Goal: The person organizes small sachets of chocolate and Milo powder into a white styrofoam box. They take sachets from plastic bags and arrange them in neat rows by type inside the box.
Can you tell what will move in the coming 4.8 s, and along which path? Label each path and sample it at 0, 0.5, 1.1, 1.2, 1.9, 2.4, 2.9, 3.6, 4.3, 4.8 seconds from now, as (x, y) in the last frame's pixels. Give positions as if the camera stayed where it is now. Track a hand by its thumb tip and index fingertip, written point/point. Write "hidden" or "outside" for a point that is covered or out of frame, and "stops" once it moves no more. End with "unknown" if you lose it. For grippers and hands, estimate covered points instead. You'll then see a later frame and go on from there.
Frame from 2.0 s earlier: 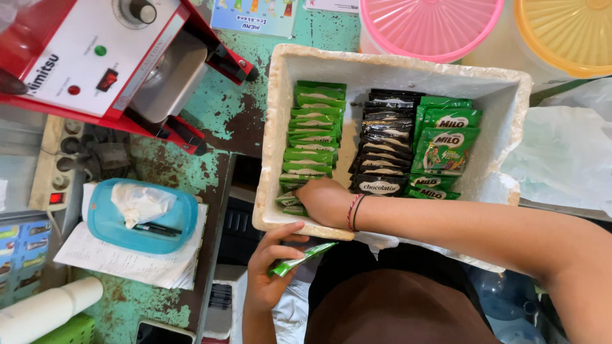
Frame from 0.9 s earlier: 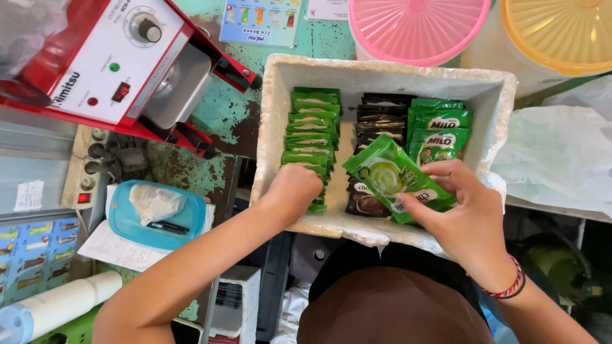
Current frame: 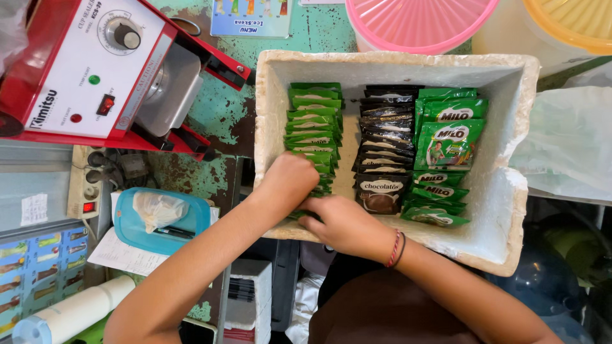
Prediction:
white plastic bag of chocolate sachets: (588, 76) (588, 76) (588, 76) (588, 76) (588, 76) (588, 76) (588, 76) (588, 76) outside outside
white plastic bag of green sachets: (569, 141) (569, 141) (569, 141) (569, 141) (569, 141) (569, 141) (569, 141) (569, 141) (569, 141) (596, 131)
left hand: (304, 185)/(301, 185) (303, 259)/(260, 221) (318, 245)/(270, 213) (318, 245)/(270, 214) (314, 244)/(269, 214) (313, 245)/(268, 214) (314, 245)/(269, 214) (363, 283)/(329, 255) (454, 187)/(448, 155) (611, 200)/outside
right hand: (300, 223)/(297, 213) (278, 234)/(288, 220) (313, 198)/(317, 187) (316, 207)/(319, 197) (322, 195)/(323, 194) (305, 203)/(323, 210) (296, 193)/(297, 191) outside outside outside

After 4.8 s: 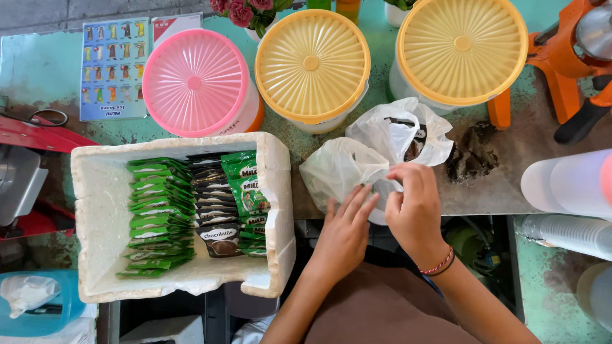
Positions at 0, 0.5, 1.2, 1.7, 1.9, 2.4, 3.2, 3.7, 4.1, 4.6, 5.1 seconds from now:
stack of dark Chocolatos sachets: hidden hidden hidden hidden hidden (396, 174) (339, 233) (347, 223) (351, 226) (358, 210) (369, 214)
dark Chocolatos sachets: hidden hidden hidden hidden hidden hidden (401, 169) (408, 150) (411, 158) (482, 166) (505, 165)
white plastic bag of chocolate sachets: (402, 134) (402, 134) (402, 134) (392, 149) (389, 154) (399, 155) (391, 160) (404, 153) (398, 161) (426, 162) (450, 165)
white plastic bag of green sachets: (346, 175) (343, 184) (346, 178) (328, 187) stops
left hand: (364, 225)/(375, 197) (346, 230)/(338, 221) (341, 214)/(338, 201) (380, 210)/(401, 187) (370, 195)/(376, 165) (368, 200)/(387, 192) (336, 227)/(353, 212) (335, 226)/(348, 218) (348, 233)/(345, 216) (357, 217)/(349, 194) (350, 203)/(364, 204)
right hand: (399, 194)/(391, 179) (342, 188)/(340, 177) (349, 192)/(351, 172) (385, 190)/(379, 181) (399, 183)/(393, 171) (393, 162)/(400, 156) (382, 235)/(358, 234) (394, 155)/(396, 145) (414, 144)/(423, 133) (491, 152)/(488, 143) (535, 146)/(522, 139)

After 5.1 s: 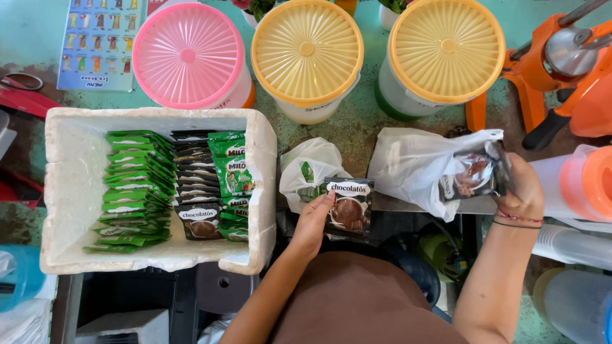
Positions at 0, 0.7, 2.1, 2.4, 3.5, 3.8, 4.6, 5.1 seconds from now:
stack of dark Chocolatos sachets: (348, 206) (351, 177) (325, 218) (321, 221) (316, 222) (318, 222) (334, 207) (327, 233)
dark Chocolatos sachets: (478, 172) (387, 193) hidden hidden hidden hidden hidden hidden
dark Chocolatos sachet: hidden hidden hidden hidden (426, 168) (476, 169) (362, 230) hidden
white plastic bag of chocolate sachets: (428, 168) (420, 158) (413, 170) (411, 169) (409, 165) (432, 170) (440, 160) (440, 160)
left hand: (330, 194)/(343, 196) (331, 186)/(349, 177) (330, 224)/(319, 199) (328, 225)/(314, 199) (322, 227)/(306, 201) (324, 227)/(309, 203) (335, 207)/(332, 191) (335, 261)/(312, 201)
right hand: (505, 156)/(495, 149) (394, 185)/(391, 174) (442, 167)/(438, 168) (430, 174)/(470, 130) (410, 168)/(415, 166) (476, 156)/(479, 164) (371, 201)/(369, 191) (327, 250)/(304, 186)

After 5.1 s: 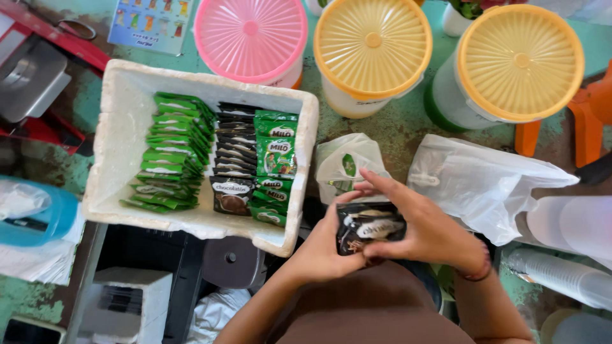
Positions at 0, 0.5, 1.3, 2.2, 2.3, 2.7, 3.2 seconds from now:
stack of dark Chocolatos sachets: (369, 227) (291, 225) (216, 198) (223, 195) (221, 192) (231, 188) (231, 188)
left hand: (374, 257)/(360, 193) (286, 250)/(246, 177) (168, 205)/(150, 181) (176, 199)/(164, 179) (176, 200)/(163, 178) (176, 195)/(171, 162) (213, 180)/(219, 170)
right hand: (370, 245)/(361, 176) (286, 255)/(245, 208) (218, 212)/(205, 164) (231, 212)/(201, 173) (225, 203)/(201, 171) (262, 160)/(260, 143) (257, 171)/(258, 168)

